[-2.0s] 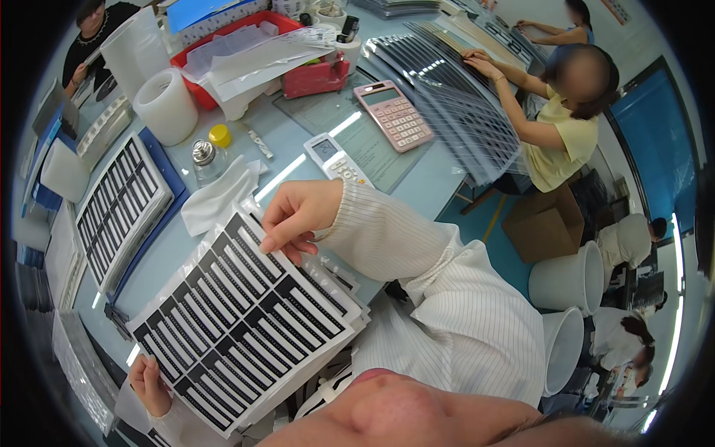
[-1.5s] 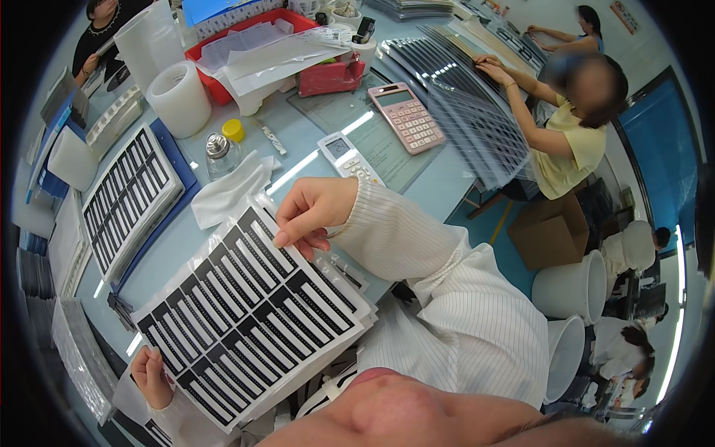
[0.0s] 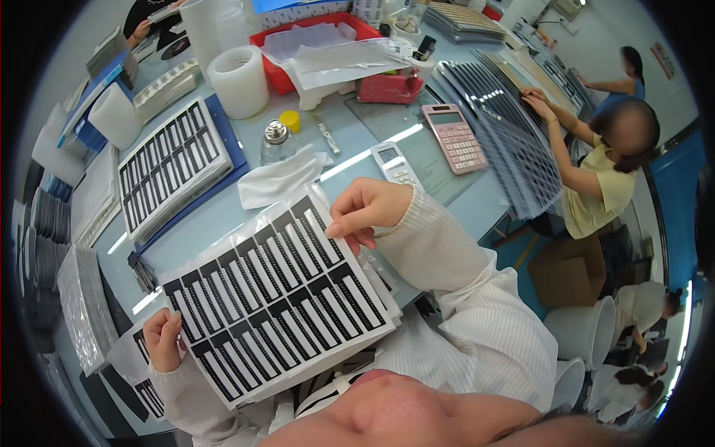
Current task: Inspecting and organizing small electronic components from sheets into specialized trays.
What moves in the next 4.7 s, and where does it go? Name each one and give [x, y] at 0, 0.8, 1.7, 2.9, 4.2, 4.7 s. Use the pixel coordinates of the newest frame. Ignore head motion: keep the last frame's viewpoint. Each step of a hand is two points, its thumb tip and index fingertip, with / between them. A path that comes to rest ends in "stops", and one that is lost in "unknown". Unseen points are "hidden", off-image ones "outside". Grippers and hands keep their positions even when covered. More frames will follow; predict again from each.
left hand: [174, 315]/[175, 333] [167, 313]/[169, 330] [167, 311]/[170, 327] [175, 313]/[176, 329] [176, 341]/[186, 356] [172, 341]/[184, 352]
right hand: [331, 234]/[349, 243] [328, 235]/[342, 244] [324, 236]/[341, 245] [324, 237]/[341, 245] [356, 246]/[373, 251] [358, 246]/[376, 250]

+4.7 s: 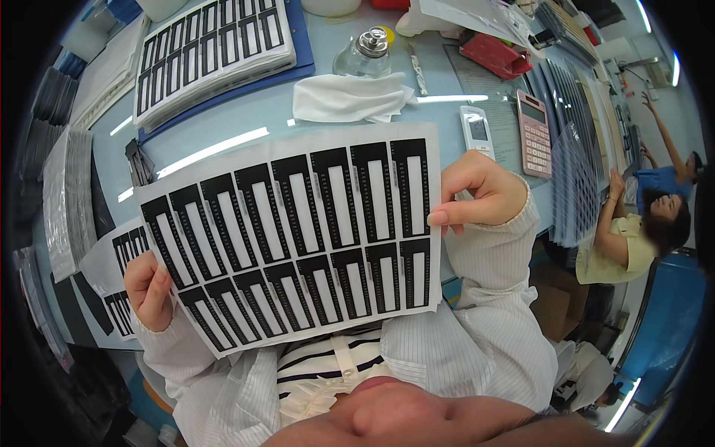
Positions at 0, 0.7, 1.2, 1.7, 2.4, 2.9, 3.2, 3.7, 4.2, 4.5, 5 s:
left hand: [158, 268]/[169, 280] [163, 268]/[167, 283] [164, 268]/[169, 283] [166, 269]/[171, 284] [168, 269]/[177, 283] stops

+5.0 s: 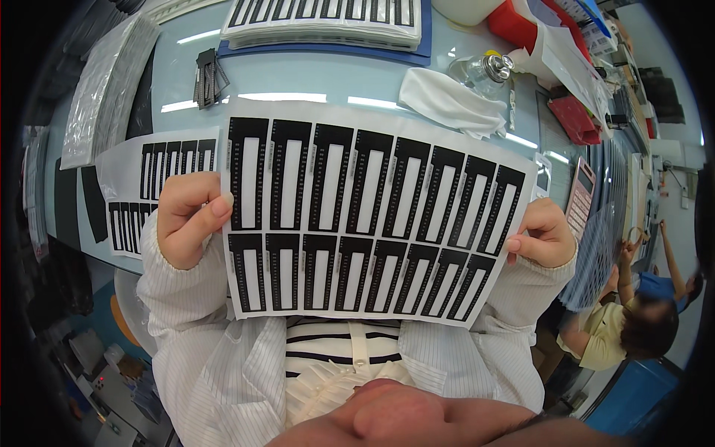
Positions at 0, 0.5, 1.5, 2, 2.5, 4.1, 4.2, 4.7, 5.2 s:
white sheet of black rectangular components: [375, 230] [376, 229] [374, 230] [375, 230] [380, 225] [377, 225] [378, 225] [375, 220] [376, 216]
left hand: [224, 202]/[216, 223] [225, 202]/[220, 223] [227, 205]/[223, 224] [228, 205]/[222, 224] [232, 205]/[225, 226] [231, 203]/[227, 225] [232, 204]/[228, 224] [250, 195]/[243, 209] [248, 242]/[230, 247]
right hand: [510, 242]/[508, 250] [511, 243]/[509, 250] [512, 242]/[511, 247] [515, 240]/[514, 246] [522, 233]/[518, 241] [520, 233]/[516, 240] [519, 233]/[516, 239] [503, 221]/[499, 230] [503, 230]/[501, 238]

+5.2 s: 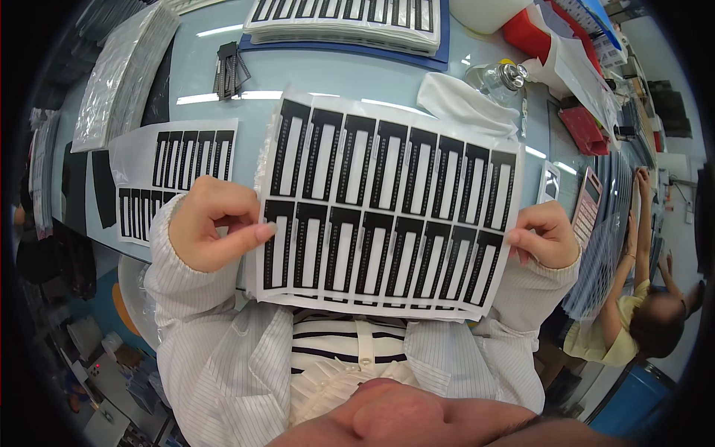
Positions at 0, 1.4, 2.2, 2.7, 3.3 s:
white sheet of black rectangular components: [392, 212] [418, 145] stops
left hand: [264, 232]/[244, 237] [242, 184]/[235, 192] [227, 182]/[231, 178] [221, 180]/[225, 181] [214, 177]/[218, 185]
right hand: [513, 234]/[510, 241] [549, 195]/[549, 196] [544, 198]/[546, 201] stops

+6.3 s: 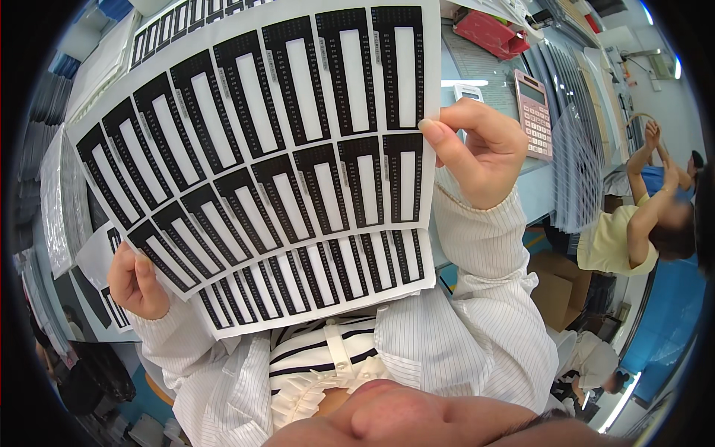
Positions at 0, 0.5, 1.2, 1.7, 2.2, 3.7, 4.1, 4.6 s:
right hand: [427, 130]/[431, 127] [427, 130]/[431, 127] [428, 131]/[434, 127] [429, 130]/[434, 126] [430, 130]/[434, 124] [438, 125]/[440, 120] stops

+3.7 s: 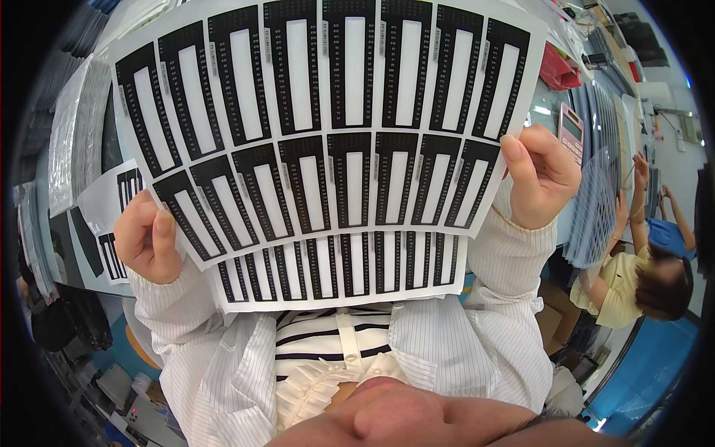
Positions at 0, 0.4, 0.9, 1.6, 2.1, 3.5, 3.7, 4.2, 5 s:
white sheet of black rectangular components: [324, 130] [325, 131] [326, 131] [327, 130] [325, 131] [321, 129] [323, 130] [325, 128] [329, 150]
left hand: [161, 213]/[171, 214] [164, 211]/[171, 217] [166, 212]/[174, 218] [169, 210]/[176, 217] [173, 212]/[177, 217] [173, 216]/[180, 226] [176, 216]/[181, 226] [179, 216]/[183, 225] [188, 197]/[192, 221]

